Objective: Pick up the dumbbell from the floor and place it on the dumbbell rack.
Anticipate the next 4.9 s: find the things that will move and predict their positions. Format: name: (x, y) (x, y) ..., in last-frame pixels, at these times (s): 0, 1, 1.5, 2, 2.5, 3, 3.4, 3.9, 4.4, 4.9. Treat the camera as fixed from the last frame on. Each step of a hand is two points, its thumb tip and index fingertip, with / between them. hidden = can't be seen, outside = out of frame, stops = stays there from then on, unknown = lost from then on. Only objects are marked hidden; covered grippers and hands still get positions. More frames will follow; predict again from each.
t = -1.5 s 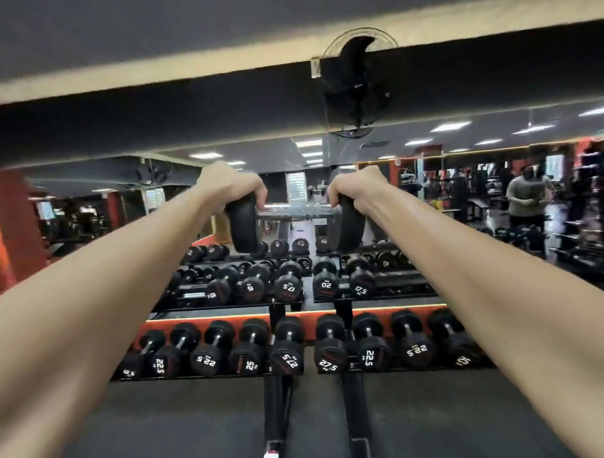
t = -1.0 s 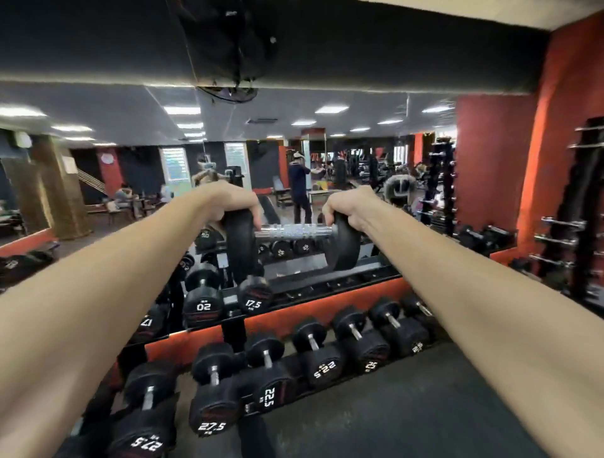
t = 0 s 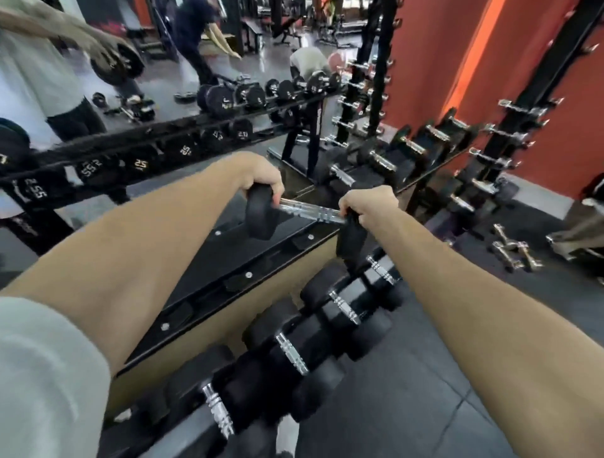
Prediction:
black dumbbell with chrome handle (7.5 kg): (310, 212) (293, 188) (294, 190) (299, 189) (299, 189) hidden hidden hidden hidden hidden
left hand: (272, 208)/(275, 206) (284, 185)/(287, 177) (280, 188)/(283, 172) (385, 192)/(386, 175) outside unknown
right hand: (336, 217)/(349, 207) (308, 211)/(325, 217) (310, 208)/(325, 218) (417, 208)/(415, 210) outside unknown

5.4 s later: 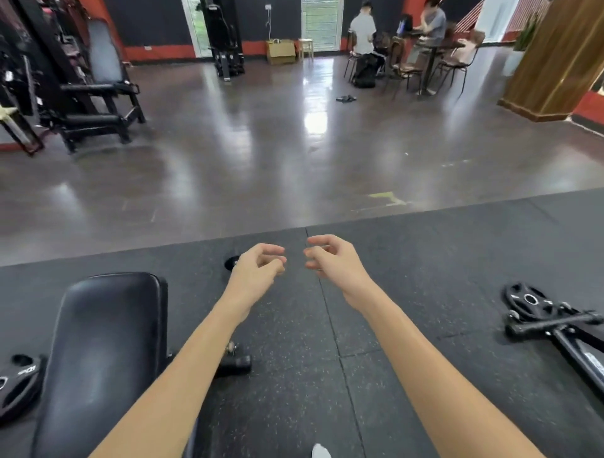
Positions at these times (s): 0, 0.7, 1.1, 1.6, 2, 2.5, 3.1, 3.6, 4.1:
left hand: (277, 269)/(284, 254) (236, 165)/(236, 160) (227, 154)/(225, 147) (205, 168)/(202, 163) (198, 182)/(195, 180) (220, 245)/(217, 249) (235, 272)/(237, 292) (239, 278)/(238, 288) (232, 274)/(228, 285)
right hand: (309, 253)/(305, 244) (248, 151)/(246, 147) (232, 141)/(229, 139) (203, 158)/(199, 159) (194, 176)/(191, 178) (216, 238)/(214, 241) (234, 265)/(228, 256) (233, 263)/(230, 261) (230, 259)/(227, 258)

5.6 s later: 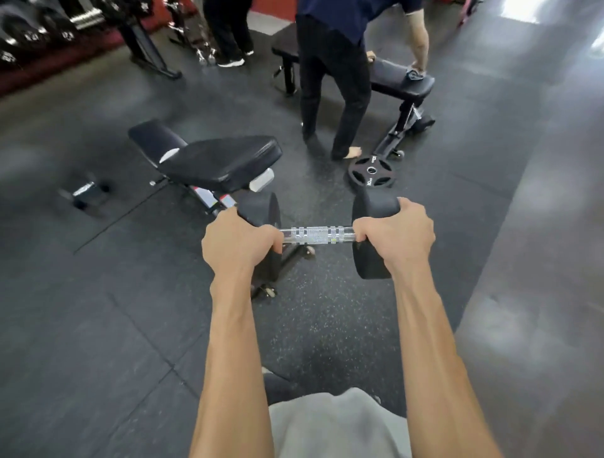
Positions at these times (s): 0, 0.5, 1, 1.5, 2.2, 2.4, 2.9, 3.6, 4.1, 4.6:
black dumbbell with chrome handle (10 kg): (317, 235) (177, 228) (68, 206) outside outside outside outside outside outside outside
left hand: (279, 245)/(257, 234) (152, 243)/(128, 240) (44, 230)/(23, 232) outside outside outside outside outside outside outside
right hand: (357, 230)/(381, 223) (213, 219)/(228, 206) (96, 194)/(116, 182) (0, 166)/(32, 153) outside outside outside outside outside outside

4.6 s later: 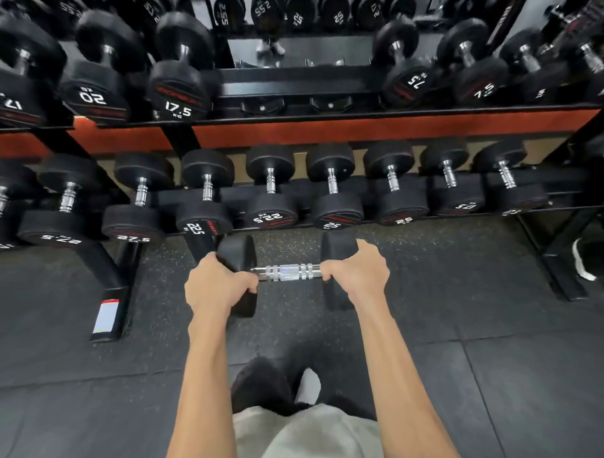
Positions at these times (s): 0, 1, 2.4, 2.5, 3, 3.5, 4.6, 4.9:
black dumbbell with chrome handle (10 kg): (289, 273) (326, 76) (332, 53) (332, 55) (332, 57) (331, 57) hidden hidden
left hand: (255, 286)/(231, 275) (305, 81)/(291, 74) (333, 33)/(338, 32) (333, 34)/(338, 33) (333, 35)/(341, 33) (346, 33)/(344, 25) (461, 250)/(476, 267) outside
right hand: (323, 274)/(336, 260) (349, 78)/(362, 76) (340, 55)/(343, 86) (341, 56)/(348, 90) (340, 60)/(344, 92) (345, 61)/(347, 89) (457, 280)/(480, 302) outside

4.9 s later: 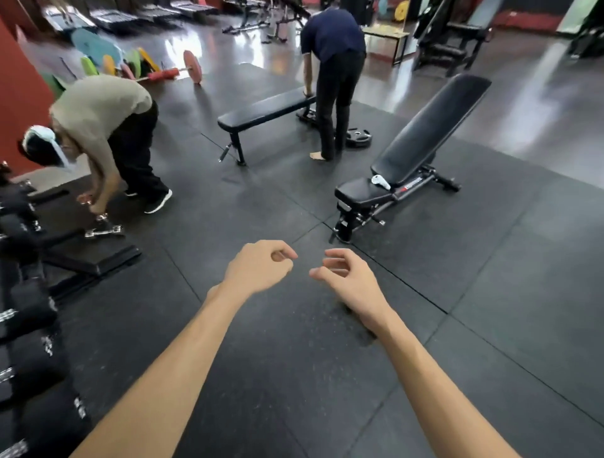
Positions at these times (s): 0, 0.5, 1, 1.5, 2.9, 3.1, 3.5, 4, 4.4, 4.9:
small black dumbbell with chrome handle: (363, 326) (363, 326) (363, 326) (363, 326) (360, 325) (362, 326) (366, 316) (385, 255) (387, 196) (335, 201)
left hand: (287, 264)/(298, 259) (365, 243)/(372, 244) (392, 234)/(399, 236) (389, 254)/(392, 254) (363, 302)/(352, 290) (361, 300)/(354, 291) (364, 292)/(358, 286) (375, 238)/(370, 232) (375, 174)/(366, 167) (329, 188)/(312, 186)
right hand: (311, 271)/(322, 253) (383, 247)/(393, 241) (401, 238)/(411, 239) (402, 260)/(408, 263) (379, 309)/(391, 320) (381, 314)/(389, 318) (382, 305)/(390, 306) (399, 247)/(413, 246) (409, 179)/(419, 180) (361, 173)/(365, 165)

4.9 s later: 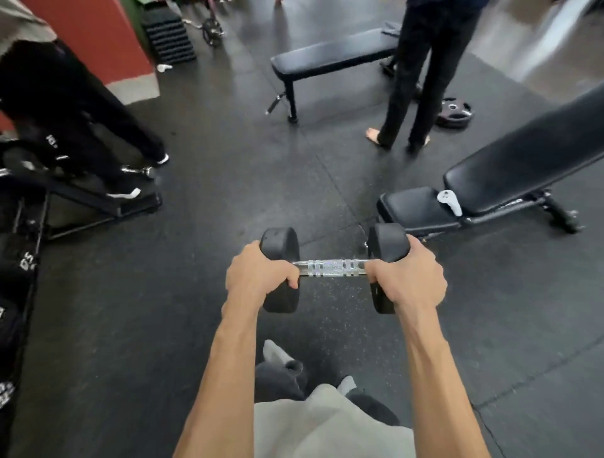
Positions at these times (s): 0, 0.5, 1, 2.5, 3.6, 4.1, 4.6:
small black dumbbell with chrome handle: (331, 268) (61, 366) outside hidden hidden hidden hidden
left hand: (296, 282)/(279, 258) (24, 418)/(2, 412) outside unknown
right hand: (369, 267)/(386, 249) (111, 330)/(124, 302) outside outside unknown

